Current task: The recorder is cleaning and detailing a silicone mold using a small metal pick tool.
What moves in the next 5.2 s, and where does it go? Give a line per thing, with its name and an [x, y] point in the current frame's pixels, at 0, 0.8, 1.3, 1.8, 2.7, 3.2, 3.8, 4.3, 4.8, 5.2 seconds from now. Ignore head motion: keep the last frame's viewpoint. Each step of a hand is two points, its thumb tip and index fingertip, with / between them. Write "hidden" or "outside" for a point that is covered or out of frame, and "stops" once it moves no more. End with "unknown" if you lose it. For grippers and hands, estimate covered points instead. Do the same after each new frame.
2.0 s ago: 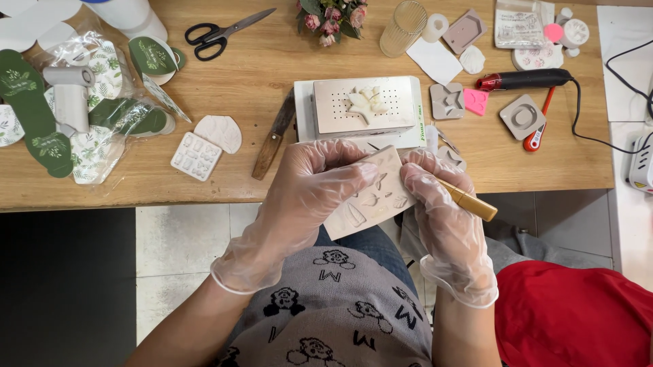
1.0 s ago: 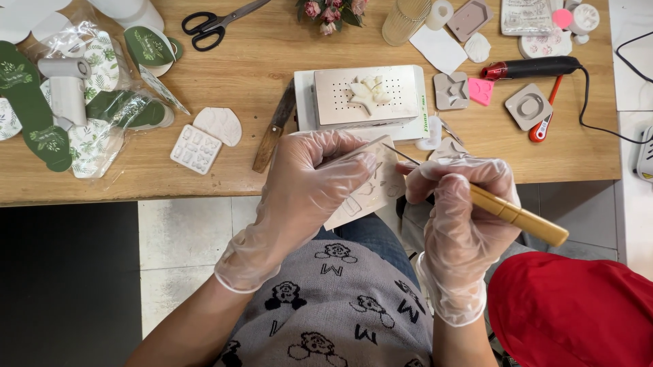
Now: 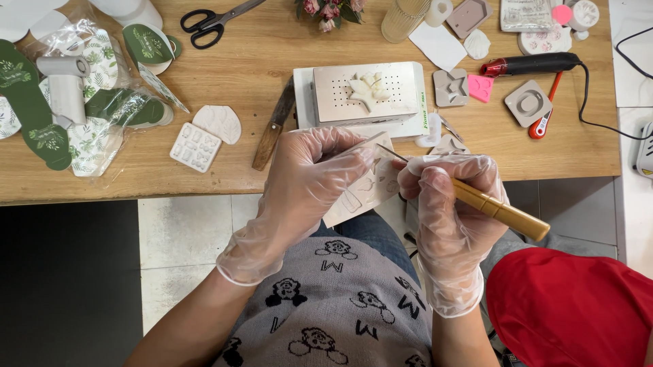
metal pick with wooden handle: [462, 191] [465, 190] [465, 189] [467, 197] [464, 181] [464, 173] [467, 176] [461, 160] stops
left hand: [370, 157]/[374, 155] [367, 158]/[372, 152] [369, 156]/[371, 153] [366, 156]/[370, 146] [360, 160]/[361, 145] [358, 160]/[362, 142] [356, 160]/[361, 144] [356, 162]/[363, 148] stops
right hand: [431, 171]/[438, 181] [435, 167]/[442, 180] [433, 168]/[443, 181] [437, 174]/[447, 186] [438, 162]/[444, 179] [455, 158]/[452, 172] [449, 160]/[455, 174] [451, 146]/[445, 154] [454, 149]/[453, 155] [456, 147]/[447, 156]

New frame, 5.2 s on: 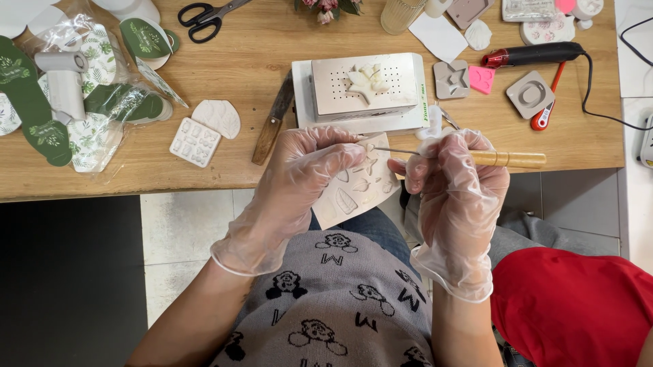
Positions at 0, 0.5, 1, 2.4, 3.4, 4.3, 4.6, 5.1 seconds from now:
beige square silicone mold with assorted cavities: [356, 181] [356, 180] [354, 177] [329, 161] [347, 147] [373, 146] [371, 146] [365, 142]
metal pick with wooden handle: [461, 157] [463, 159] [462, 167] [472, 121] [493, 115] [413, 162] [409, 157] [430, 147]
dark curved-tip tweezers: [449, 119] [449, 119] [449, 119] [449, 119] [485, 93] [404, 145] [400, 140] [405, 124]
left hand: [357, 158]/[360, 148] [354, 157]/[357, 143] [353, 155]/[357, 142] [328, 140]/[330, 133] [343, 126]/[345, 121] [365, 129]/[370, 121] [365, 130]/[367, 123] [354, 123]/[358, 118]
right hand: [455, 142]/[446, 152] [457, 146]/[449, 153] [443, 153]/[444, 164] [458, 127]/[466, 116] [477, 103]/[486, 89] [390, 159]/[393, 139] [389, 154]/[390, 133] [408, 147]/[403, 125]

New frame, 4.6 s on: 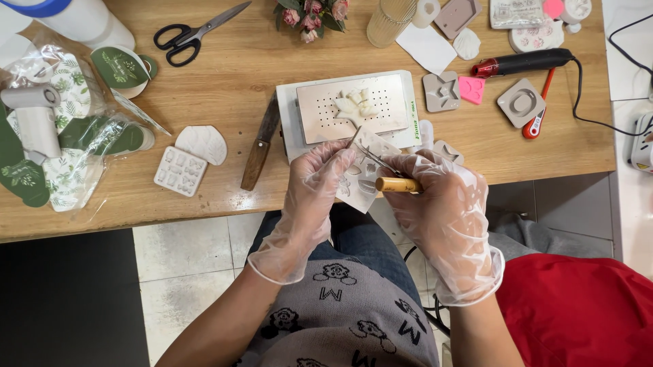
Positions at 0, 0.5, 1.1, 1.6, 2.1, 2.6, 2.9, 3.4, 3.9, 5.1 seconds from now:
beige square silicone mold with assorted cavities: [363, 169] [358, 164] [328, 157] [336, 156] [354, 179] [366, 195] [380, 225] [375, 243] [373, 240] [367, 213]
metal pick with wooden handle: [403, 185] [425, 174] [428, 135] [435, 135] [461, 130] [497, 120] [454, 174] [456, 192] [463, 193] [483, 223]
dark curved-tip tweezers: [393, 169] [397, 154] [410, 129] [415, 130] [452, 128] [453, 141] stops
left hand: [356, 154]/[359, 144] [345, 145]/[349, 138] [311, 140]/[313, 138] [316, 140]/[319, 137] [340, 157]/[346, 151] [360, 172]/[367, 166] [380, 187]/[386, 183] [402, 217]/[400, 217] [398, 214]/[395, 205] [370, 183]/[373, 177]
right hand: [382, 181]/[382, 160] [401, 173]/[395, 151] [414, 140]/[417, 134] [419, 139]/[424, 133] [450, 139]/[458, 142] [476, 115]/[462, 123] [445, 171]/[434, 171] [418, 212]/[418, 201] [420, 208]/[423, 209] [466, 209]/[450, 209]

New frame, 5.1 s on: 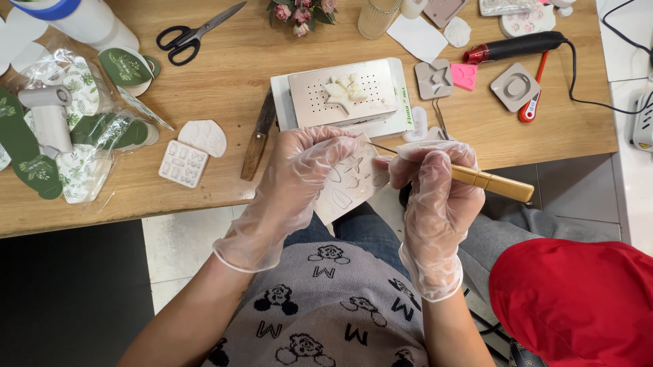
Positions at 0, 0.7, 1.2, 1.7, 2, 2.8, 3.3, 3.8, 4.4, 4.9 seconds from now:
beige square silicone mold with assorted cavities: [350, 178] [349, 179] [350, 179] [350, 180] [351, 180] [350, 181] [350, 178] [341, 177] [345, 168] [359, 166]
metal pick with wooden handle: [452, 170] [448, 173] [445, 174] [443, 173] [443, 170] [443, 168] [479, 173] [455, 111] [477, 115] [443, 202]
dark curved-tip tweezers: [442, 119] [442, 119] [442, 119] [442, 119] [442, 119] [442, 119] [442, 119] [442, 119] [465, 104] [424, 174]
left hand: [350, 147]/[354, 145] [350, 147]/[352, 144] [352, 144]/[354, 148] [353, 147]/[353, 151] [350, 147]/[355, 154] [350, 149]/[353, 153] [353, 146]/[348, 153] [334, 145]/[341, 147] [344, 139]/[349, 137] [356, 140]/[358, 134]
right hand: [434, 158]/[422, 162] [429, 158]/[417, 164] [422, 160]/[424, 168] [415, 158]/[417, 173] [418, 156]/[414, 160] [425, 154]/[414, 159] [465, 158]/[454, 155] [441, 126]/[446, 119] [463, 116]/[467, 112] [415, 185]/[425, 170]

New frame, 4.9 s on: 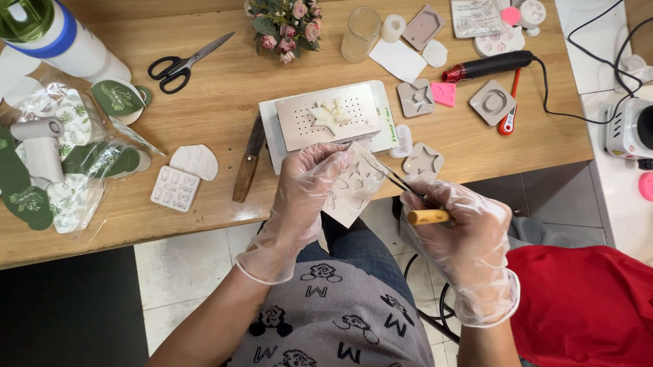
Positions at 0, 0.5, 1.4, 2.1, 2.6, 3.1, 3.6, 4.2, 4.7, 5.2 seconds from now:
beige square silicone mold with assorted cavities: [351, 185] [351, 185] [347, 186] [329, 177] [319, 173] [322, 174] [337, 185] [357, 197] [360, 196] [368, 199]
metal pick with wooden handle: [433, 216] [420, 207] [413, 203] [414, 139] [389, 125] [402, 122] [437, 166] [491, 186] [501, 189] [479, 171]
dark curved-tip tweezers: [412, 192] [371, 186] [358, 184] [374, 117] [372, 102] [377, 98] [387, 134] [441, 173] stops
left hand: [347, 160]/[349, 154] [348, 161]/[351, 155] [347, 164]/[348, 158] [323, 154]/[324, 153] [317, 150]/[315, 151] [318, 151]/[317, 152] [327, 160]/[330, 150] [332, 159]/[340, 171] [338, 158]/[342, 171] [357, 169]/[355, 168]
right hand: [406, 201]/[414, 186] [391, 191]/[399, 177] [387, 190]/[393, 177] [395, 144]/[398, 130] [386, 133]/[388, 123] [396, 127]/[394, 118] [407, 166]/[396, 150] [447, 189]/[452, 151] [458, 190]/[458, 166] [443, 172]/[439, 158]

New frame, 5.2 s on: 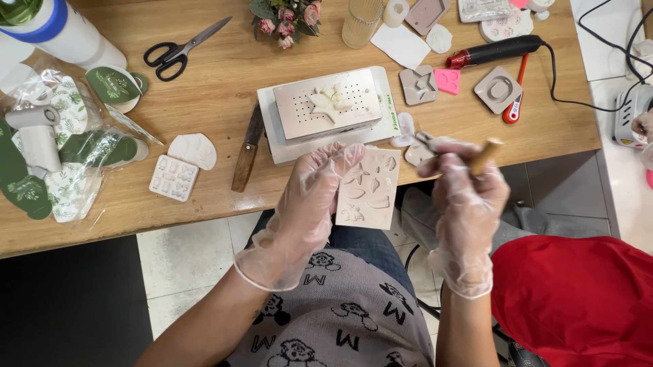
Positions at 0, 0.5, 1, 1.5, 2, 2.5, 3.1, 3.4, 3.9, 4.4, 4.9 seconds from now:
beige square silicone mold with assorted cavities: [367, 188] [370, 192] [370, 192] [361, 188] [360, 186] [362, 184] [357, 181] stops
metal pick with wooden handle: [483, 159] [443, 147] [435, 149] [422, 142] [422, 141] [526, 187] [464, 172] [464, 164] [467, 165] [468, 164] [504, 173]
dark curved-tip tweezers: [444, 151] [407, 154] [402, 152] [399, 146] [401, 142] [472, 181] [415, 181] [417, 176] [417, 176] [418, 175] [456, 176]
left hand: [356, 156]/[355, 156] [364, 146]/[377, 161] [367, 146]/[367, 165] [345, 142]/[359, 150] [340, 141]/[356, 145] [351, 146]/[376, 144] [345, 148]/[366, 150] [345, 148]/[364, 152] [344, 146]/[362, 151] [344, 147]/[357, 149] [345, 142]/[366, 144]
right hand: [445, 160]/[441, 146] [399, 162]/[399, 148] [396, 162]/[398, 148] [385, 153]/[391, 136] [386, 151]/[393, 132] [490, 183]/[472, 168] [425, 172]/[412, 174] [426, 167]/[416, 168] [430, 166]/[414, 168] [429, 167]/[415, 169] [471, 172]/[447, 165]

